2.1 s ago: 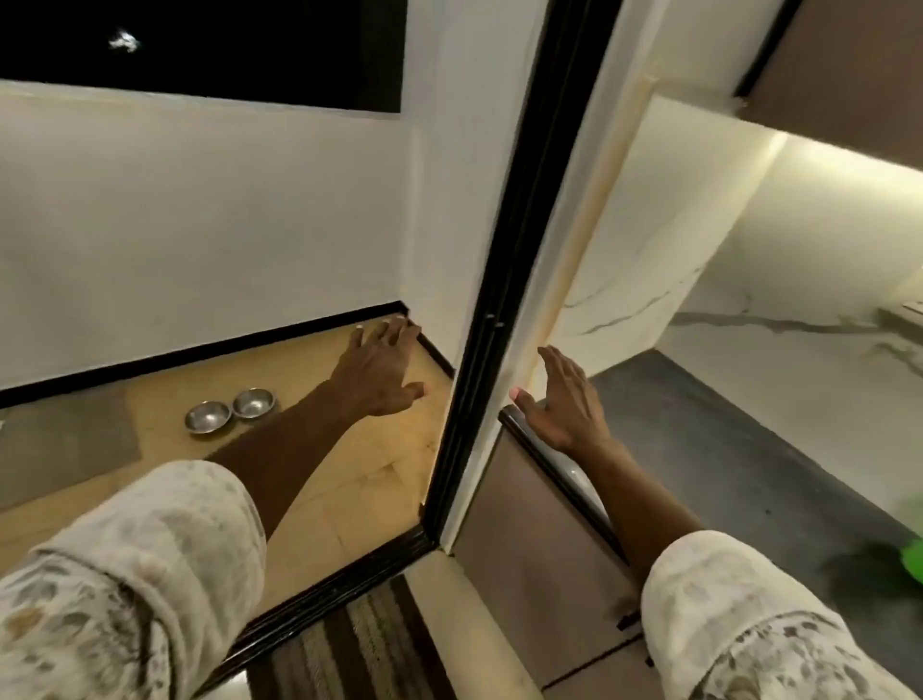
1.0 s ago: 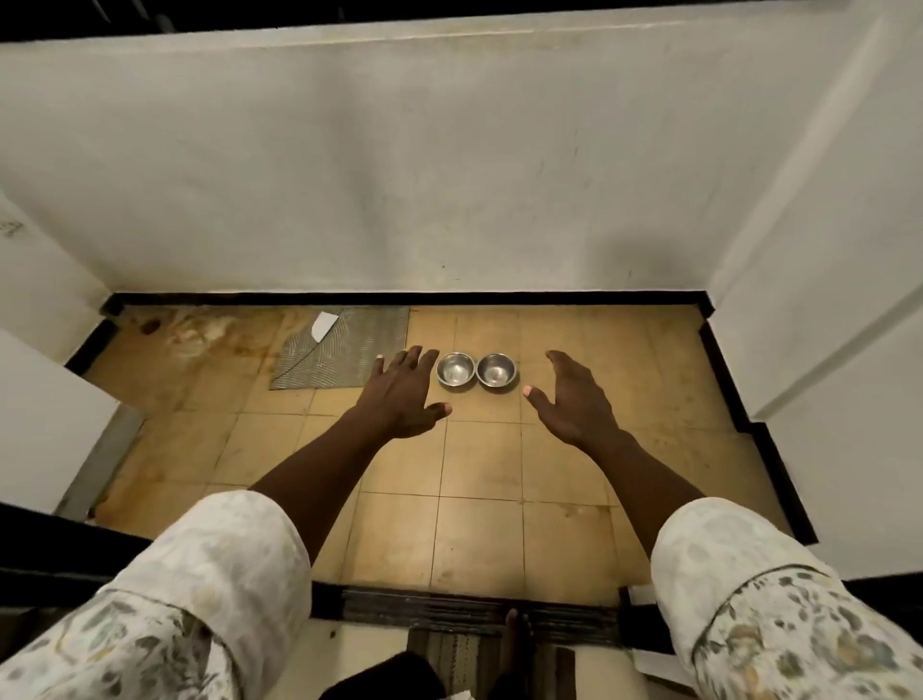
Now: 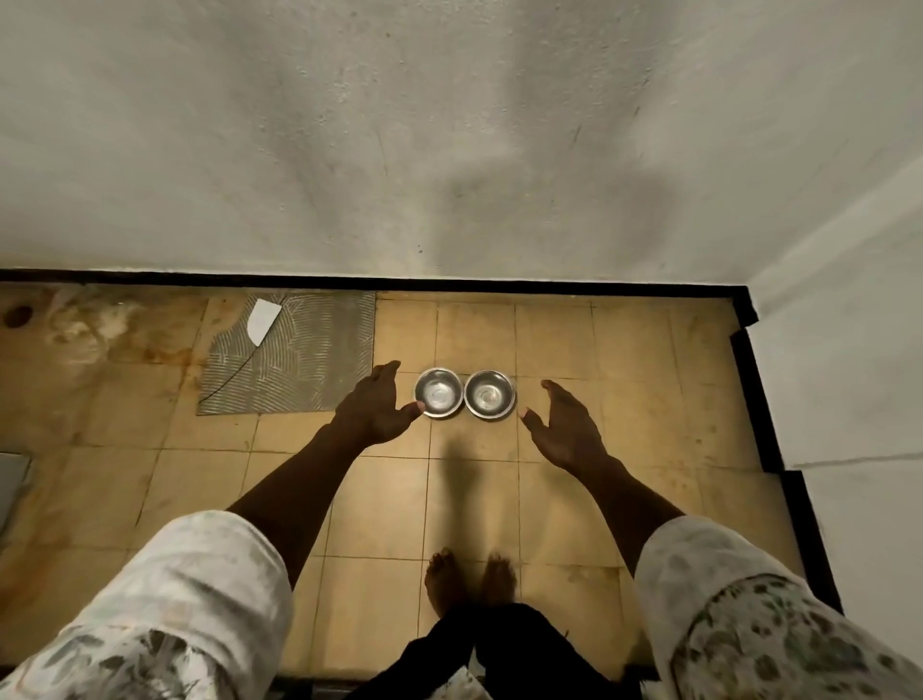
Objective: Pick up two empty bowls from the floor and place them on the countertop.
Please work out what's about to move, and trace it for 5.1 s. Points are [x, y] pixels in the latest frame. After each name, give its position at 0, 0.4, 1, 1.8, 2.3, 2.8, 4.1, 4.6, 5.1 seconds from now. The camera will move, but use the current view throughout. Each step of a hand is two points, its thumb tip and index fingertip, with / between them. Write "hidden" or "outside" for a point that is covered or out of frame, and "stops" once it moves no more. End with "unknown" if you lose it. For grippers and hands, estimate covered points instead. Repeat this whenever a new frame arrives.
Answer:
stainless steel bowl: [438, 393] [438, 393] [438, 393] [433, 381] [454, 370] [527, 384] outside outside outside
stainless steel bowl: [489, 394] [489, 394] [489, 394] [501, 379] [551, 372] [633, 437] outside outside outside
left hand: [425, 401]/[394, 358] [434, 373]/[404, 360] [430, 407]/[408, 411] [425, 399]/[417, 390] [445, 394]/[432, 379] [503, 411]/[510, 383] outside outside outside
right hand: [521, 407]/[545, 378] [515, 376]/[531, 366] [506, 403]/[519, 401] [515, 400]/[515, 393] [578, 409]/[576, 393] [655, 495]/[657, 478] outside outside outside

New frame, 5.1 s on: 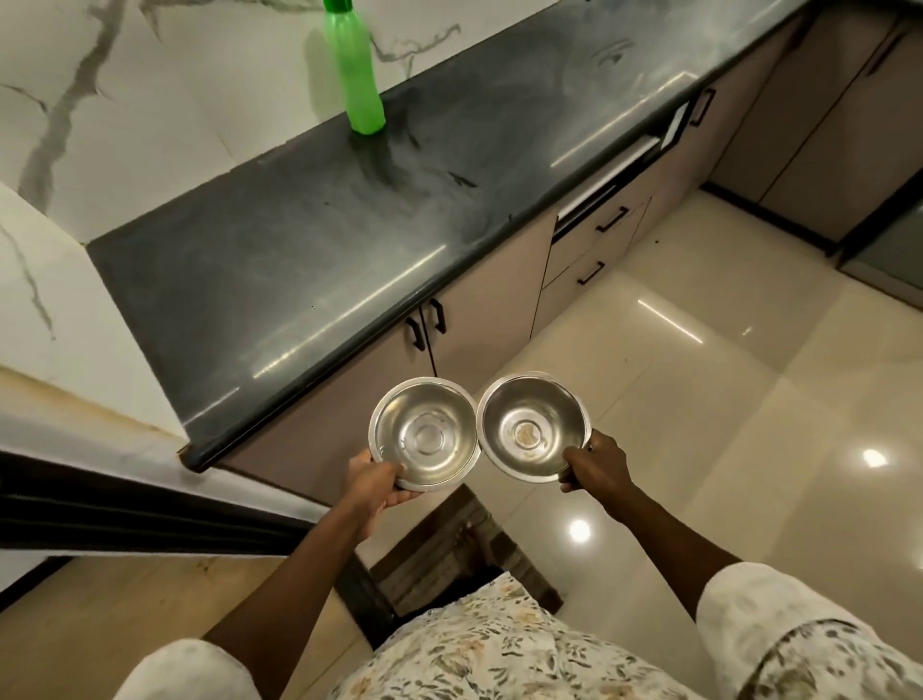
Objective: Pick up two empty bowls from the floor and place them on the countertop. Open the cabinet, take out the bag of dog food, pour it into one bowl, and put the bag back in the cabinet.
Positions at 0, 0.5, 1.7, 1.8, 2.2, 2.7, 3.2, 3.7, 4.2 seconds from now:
stainless steel bowl: [424, 433] [426, 379] [347, 239] [343, 239] [346, 242] [345, 247] [346, 246] [351, 236] [351, 235]
stainless steel bowl: [534, 426] [522, 345] [421, 197] [416, 197] [412, 198] [413, 199] [415, 193] [420, 179] [421, 182]
left hand: [404, 476]/[400, 452] [424, 416]/[409, 397] [358, 256]/[342, 256] [356, 254]/[340, 257] [365, 255]/[348, 263] [367, 261]/[349, 271] [362, 258]/[339, 281] [360, 241]/[321, 252] [336, 134]/[277, 114]
right hand: [576, 461]/[569, 453] [569, 356]/[564, 352] [459, 190]/[457, 192] [454, 186]/[452, 188] [444, 186]/[447, 188] [450, 183]/[453, 187] [450, 185]/[462, 205] [426, 171]/[436, 187] [372, 89]/[371, 48]

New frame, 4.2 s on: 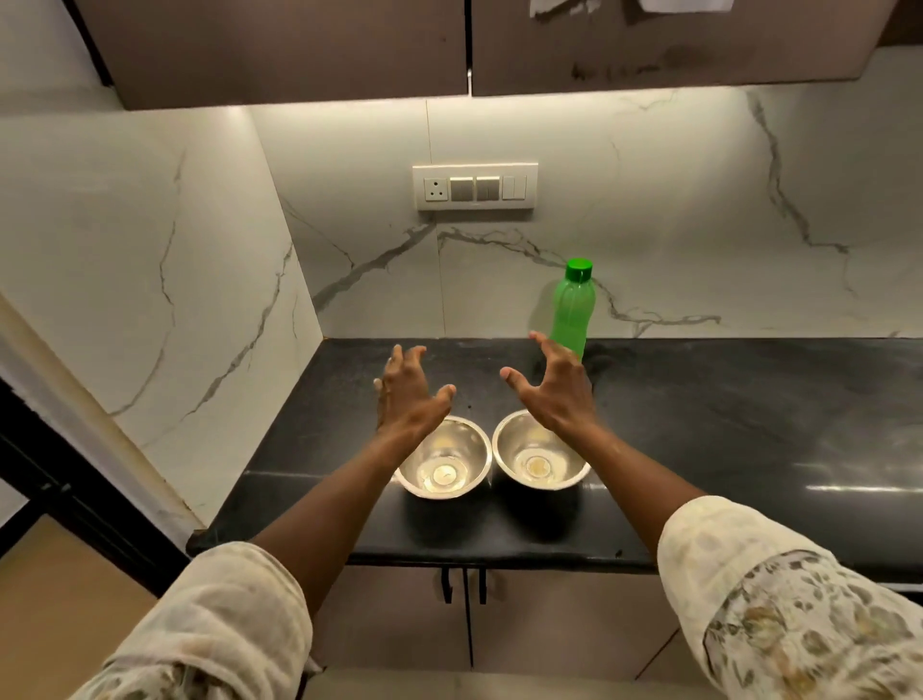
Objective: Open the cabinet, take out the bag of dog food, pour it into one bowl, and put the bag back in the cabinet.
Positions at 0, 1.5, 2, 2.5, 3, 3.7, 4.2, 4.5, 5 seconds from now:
brown cabinet door with instruction sheet: [671, 43] [671, 43] outside outside outside outside outside stops
left hand: [453, 387]/[421, 350] [488, 87]/outside [493, 84]/[518, 29] [575, 92]/[608, 51] [568, 224]/[594, 83] [639, 243]/[653, 54] [673, 235]/[661, 32] [649, 191]/[614, 14] [610, 54]/outside
right hand: [504, 370]/[535, 336] [535, 117]/[543, 26] [553, 112]/[563, 33] [614, 119]/[660, 27] [779, 157]/[876, 72] outside/[893, 135] [864, 101]/outside [767, 81]/[858, 9] outside

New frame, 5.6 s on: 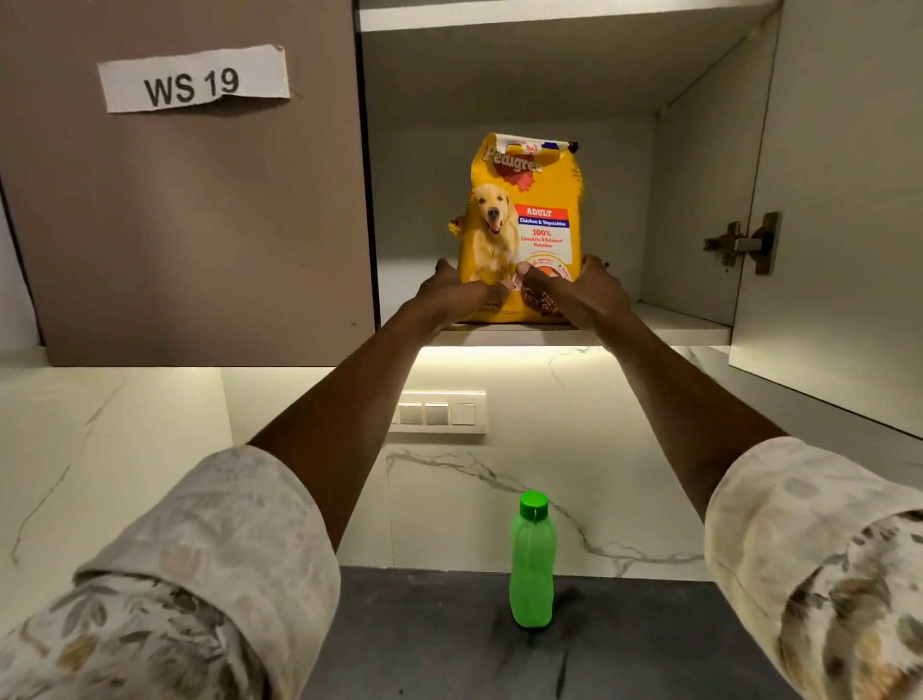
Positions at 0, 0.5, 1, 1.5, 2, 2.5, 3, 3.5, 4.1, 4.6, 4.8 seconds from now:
yellow dog food bag: [522, 231] [494, 230] [388, 414] [438, 576] [542, 646] [561, 694] [558, 683] [547, 698] [565, 680] [567, 673] [568, 672]
left hand: [511, 283]/[450, 265] [504, 302]/[472, 289] [445, 491]/[424, 432] [471, 666]/[463, 596] outside/[417, 694] outside outside outside stops
right hand: [527, 264]/[564, 267] [525, 290]/[547, 288] [474, 479]/[510, 435] [492, 622]/[497, 578] [597, 696]/[587, 658] outside/[611, 687] outside/[611, 659] [608, 697]/[607, 646] [619, 673]/[617, 624] [620, 663]/[618, 615] [622, 661]/[618, 612]

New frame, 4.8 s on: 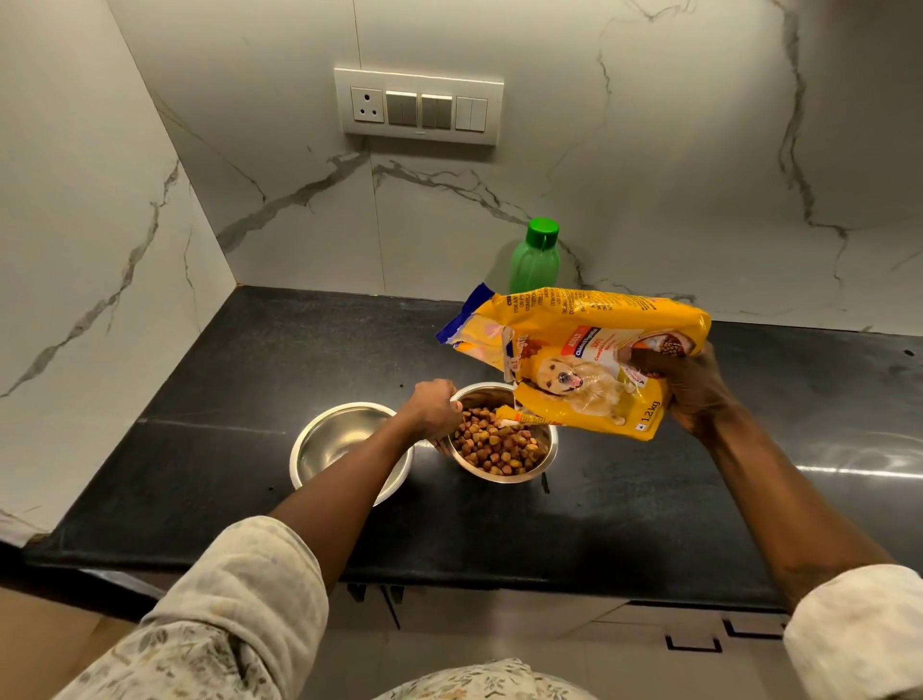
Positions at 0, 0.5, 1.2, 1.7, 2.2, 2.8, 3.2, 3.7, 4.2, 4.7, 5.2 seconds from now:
stainless steel bowl: [500, 433] [504, 432] [502, 440] [497, 451] [495, 443] stops
yellow dog food bag: [591, 358] [589, 356] [592, 371] [599, 382] [575, 328] [551, 168] outside outside outside outside outside
left hand: [455, 402]/[456, 402] [458, 407]/[457, 405] [458, 413]/[457, 411] [459, 424]/[454, 417] [524, 444]/[520, 381] [503, 306]/[501, 225] [491, 155]/[474, 54] outside outside outside [511, 119]/[515, 63]
right hand: [625, 359]/[627, 323] [627, 355]/[627, 316] [633, 370]/[634, 336] [634, 391]/[633, 364] [602, 366]/[597, 347] [570, 269]/[574, 239] [606, 134]/[635, 113] outside outside outside [561, 115]/[600, 76]

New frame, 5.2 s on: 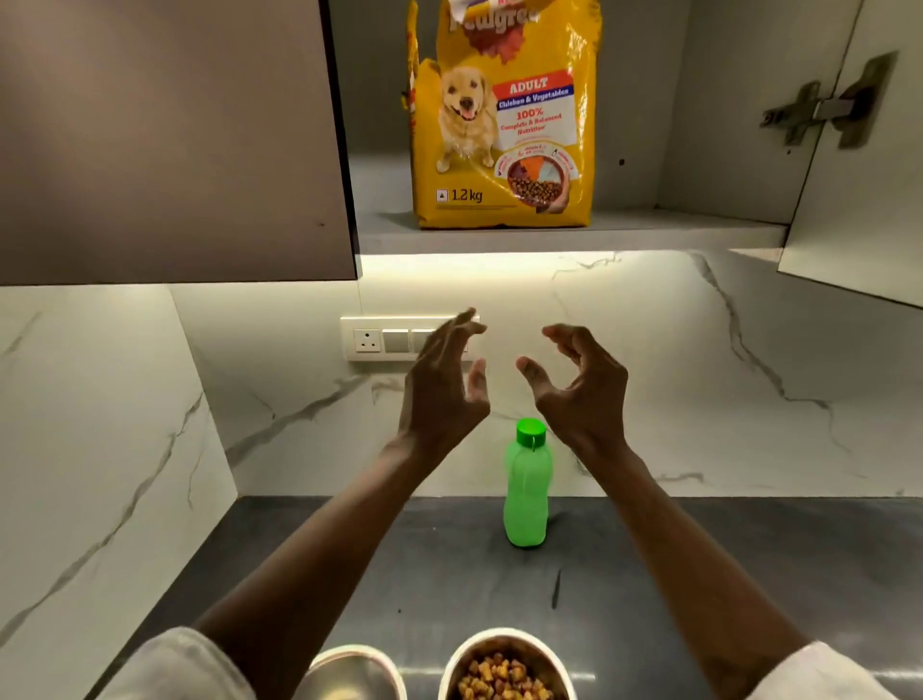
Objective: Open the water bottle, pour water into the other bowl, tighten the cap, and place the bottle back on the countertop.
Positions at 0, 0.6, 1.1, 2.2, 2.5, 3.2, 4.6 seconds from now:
green water bottle: [528, 491] [528, 491] [537, 504] [393, 614] [365, 614] [376, 609] [419, 640]
green bottle cap: [531, 432] [531, 432] [536, 453] [359, 531] [316, 524] [292, 559] [269, 642]
left hand: [480, 367]/[477, 329] [540, 448]/[519, 410] [523, 475]/[540, 450] [384, 543]/[358, 510] [339, 508]/[290, 528] [272, 600]/[325, 550] [290, 615]/[271, 621]
right hand: [520, 363]/[547, 333] [537, 433]/[549, 404] [527, 499]/[529, 446] [332, 616]/[353, 538] [284, 615]/[318, 539] [299, 622]/[321, 533] outside/[354, 598]

